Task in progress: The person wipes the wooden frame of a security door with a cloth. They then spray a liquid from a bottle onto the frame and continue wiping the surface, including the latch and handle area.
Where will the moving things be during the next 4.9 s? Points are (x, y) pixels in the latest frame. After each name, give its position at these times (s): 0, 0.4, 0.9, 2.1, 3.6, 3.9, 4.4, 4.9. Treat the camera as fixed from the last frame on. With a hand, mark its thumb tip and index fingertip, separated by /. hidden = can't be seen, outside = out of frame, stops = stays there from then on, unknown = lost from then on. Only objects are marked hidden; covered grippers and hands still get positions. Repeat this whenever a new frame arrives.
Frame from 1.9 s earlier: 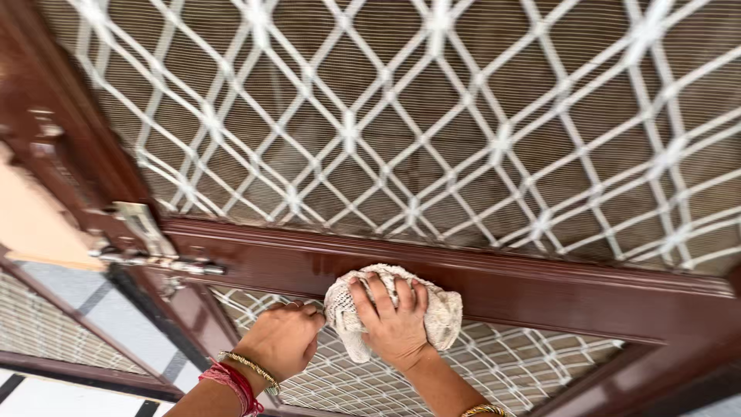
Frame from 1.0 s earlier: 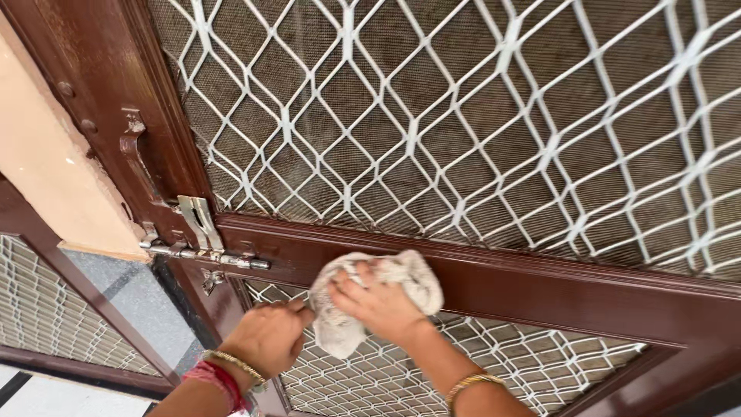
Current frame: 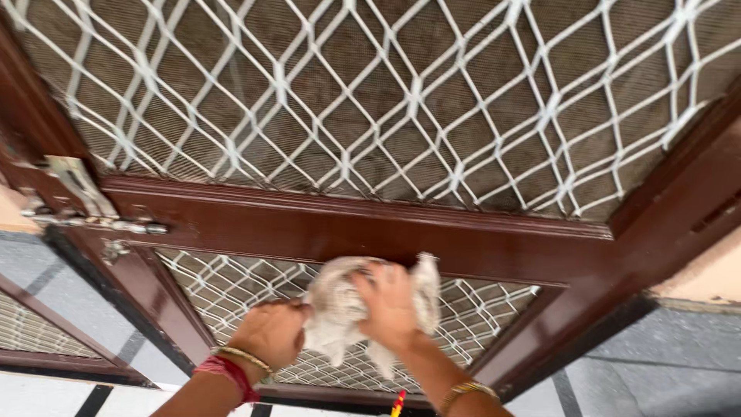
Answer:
off-white cleaning cloth: (370, 310) (310, 321) (272, 384) outside outside (176, 408) (31, 316) outside
clear spray bottle with red and yellow trigger: (397, 408) (397, 408) (397, 408) outside (292, 411) (239, 381) outside outside
left hand: (293, 335)/(303, 321) (261, 335)/(241, 322) (279, 368)/(271, 358) outside outside/(241, 416) (167, 413)/(167, 389) (32, 319)/(25, 280) outside
right hand: (362, 325)/(355, 275) (297, 332)/(289, 279) (284, 383)/(289, 327) outside/(405, 408) (285, 408)/(294, 400) (235, 376)/(231, 351) (20, 293)/(24, 233) outside

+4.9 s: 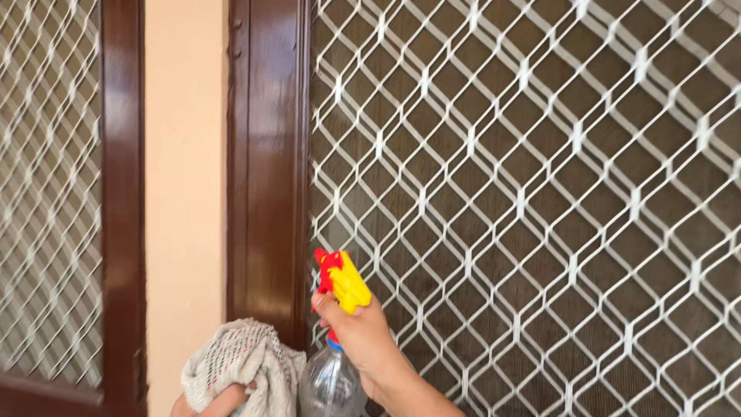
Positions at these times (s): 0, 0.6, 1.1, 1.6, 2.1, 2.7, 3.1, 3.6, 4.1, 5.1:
off-white cleaning cloth: (245, 371) (259, 364) (245, 320) (258, 309) (230, 266) (274, 230) (278, 216) (278, 310) (286, 247) (284, 272)
clear spray bottle with red and yellow trigger: (333, 359) (360, 392) (331, 313) (360, 280) (352, 271) (393, 263) (403, 265) (397, 290) (387, 326) (375, 349)
left hand: (245, 383)/(250, 355) (254, 354)/(247, 332) (283, 319)/(240, 283) (292, 331)/(272, 283) (251, 253)/(207, 230) (318, 237)/(293, 196) (320, 224)/(300, 191) (318, 331)/(304, 293) (331, 254)/(313, 225) (333, 280)/(307, 248)
right hand: (316, 301)/(319, 297) (346, 349)/(345, 328) (291, 274)/(300, 264) (292, 241)/(306, 219) (282, 236)/(290, 218) (307, 231)/(316, 215) (316, 232)/(328, 213) (315, 252)/(329, 241) (316, 312)/(324, 295) (327, 321)/(330, 305)

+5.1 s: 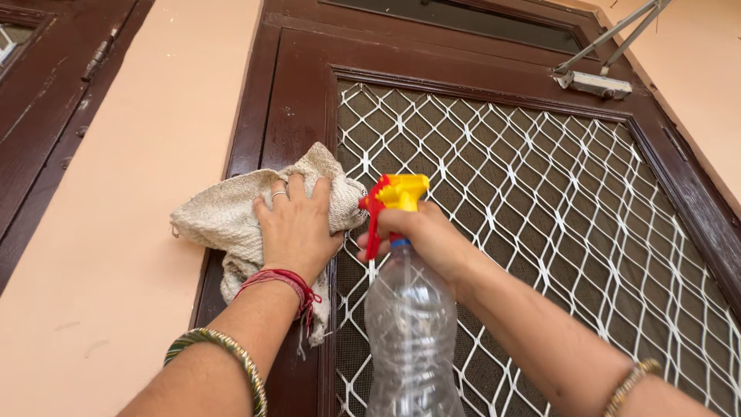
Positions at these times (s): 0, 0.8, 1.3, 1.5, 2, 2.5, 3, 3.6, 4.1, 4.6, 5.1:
off-white cleaning cloth: (272, 226) (273, 169) (277, 176) (278, 213) (262, 360) (249, 223) (255, 259) outside (281, 297) (282, 300) (278, 348)
clear spray bottle with red and yellow trigger: (409, 315) (396, 312) (429, 311) (431, 307) (410, 321) (411, 321) (401, 368) (459, 406) (476, 390) outside (431, 389)
left hand: (341, 239)/(321, 185) (340, 180)/(321, 136) (342, 192)/(325, 143) (343, 232)/(332, 176) (330, 415)/(341, 320) (320, 237)/(304, 183) (325, 277)/(312, 223) outside/(343, 410) (350, 315)/(344, 256) (354, 317)/(343, 263) (348, 385)/(351, 302)
right hand: (383, 227)/(373, 225) (365, 236)/(363, 234) (397, 228)/(393, 224) (406, 210)/(395, 211) (372, 213)/(363, 212) (367, 225)/(363, 224) (362, 259)/(358, 254) (400, 298)/(399, 291) (419, 296)/(409, 284) (409, 311)/(400, 296) (378, 287)/(367, 285)

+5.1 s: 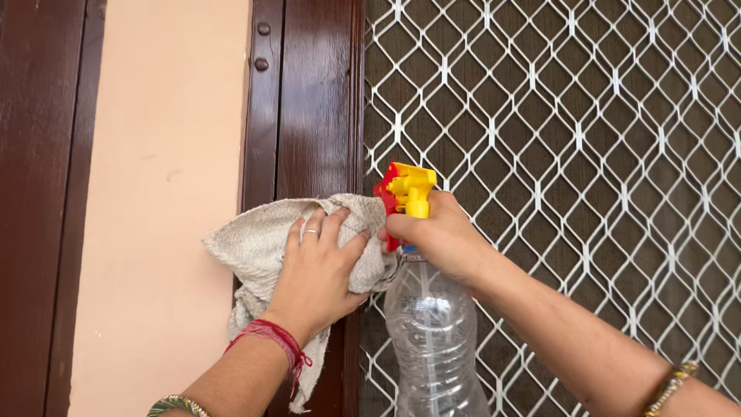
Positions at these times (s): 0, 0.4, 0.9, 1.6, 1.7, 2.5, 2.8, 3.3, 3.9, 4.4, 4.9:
off-white cleaning cloth: (303, 266) (291, 82) outside (286, 159) (288, 165) (306, 71) (298, 132) (295, 128) (297, 85) (291, 227) (286, 103)
clear spray bottle with red and yellow trigger: (430, 313) (423, 115) (403, 48) (413, 73) (419, 78) (433, 104) (427, 137) (414, 148) (417, 149) (418, 171) (424, 158)
left hand: (363, 298)/(367, 231) (350, 113)/(351, 49) (344, 9)/outside (315, 199)/(340, 135) (317, 200)/(344, 142) (353, 96)/(359, 50) (342, 165)/(360, 117) (318, 169)/(351, 138) (340, 136)/(356, 86) (304, 280)/(346, 243) (302, 141)/(336, 92)
right hand: (389, 225)/(380, 220) (382, 44)/(374, 52) outside (381, 4)/(378, 12) (385, 15)/(383, 20) (405, 54)/(400, 52) (398, 88)/(392, 88) (376, 88)/(376, 89) (389, 82)/(385, 77) (386, 109)/(385, 109) (387, 97)/(385, 99)

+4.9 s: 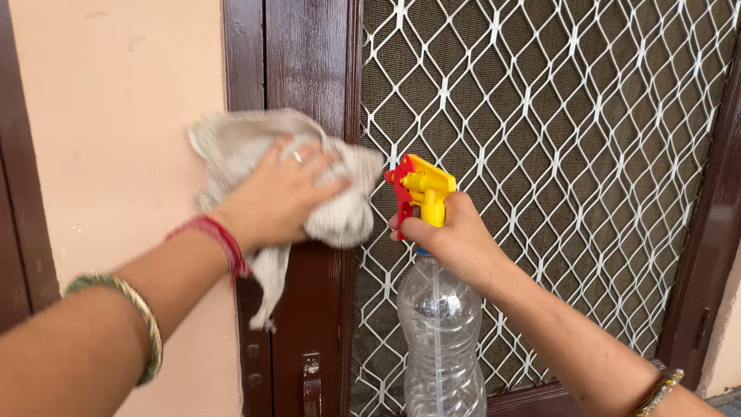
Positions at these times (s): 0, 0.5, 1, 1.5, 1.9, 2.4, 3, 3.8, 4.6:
off-white cleaning cloth: (287, 191) (282, 254) (291, 338) (293, 181) (304, 277) (302, 341) (296, 181) (290, 322) (269, 226)
clear spray bottle with red and yellow trigger: (440, 307) (418, 313) (418, 339) (430, 327) (444, 345) (442, 364) (436, 356) (417, 364) (419, 363)
left hand: (307, 229)/(342, 181) (315, 281)/(338, 239) (314, 360)/(333, 343) (344, 221)/(357, 176) (334, 314)/(356, 282) (326, 382)/(351, 362) (326, 234)/(355, 192) (297, 355)/(344, 326) (319, 249)/(329, 194)
right hand: (405, 226)/(398, 210) (392, 232)/(385, 212) (386, 276)/(378, 255) (405, 261)/(399, 236) (419, 277)/(410, 260) (412, 300)/(404, 275) (405, 292)/(395, 271) (383, 296)/(377, 272) (389, 299)/(381, 276)

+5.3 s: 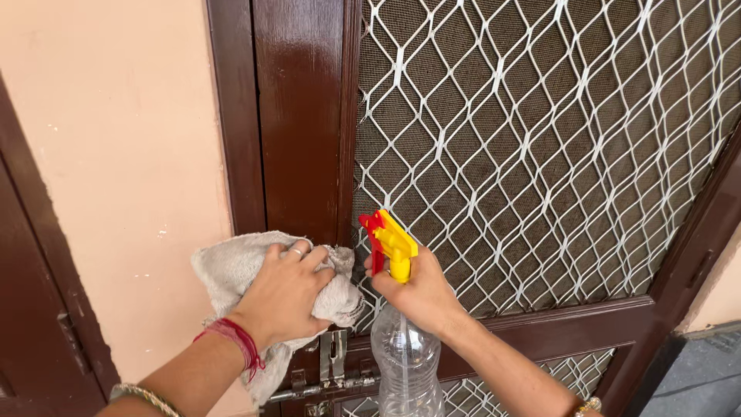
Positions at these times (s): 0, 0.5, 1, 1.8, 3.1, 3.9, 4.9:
off-white cleaning cloth: (276, 295) (226, 345) (243, 362) (265, 293) (323, 351) (385, 358) (365, 334)
clear spray bottle with red and yellow trigger: (405, 338) (385, 381) (370, 403) (411, 400) (429, 368) (480, 386) (424, 386)
left hand: (326, 325)/(328, 276) (284, 350)/(277, 296) (299, 360)/(290, 302) (317, 318)/(330, 261) (365, 379)/(371, 331) (385, 303)/(405, 311) (347, 292)/(363, 288)
right hand: (378, 278)/(371, 263) (361, 337)/(354, 306) (351, 347)/(346, 308) (396, 346)/(387, 313) (419, 315)/(406, 281) (473, 339)/(447, 290) (415, 330)/(400, 298)

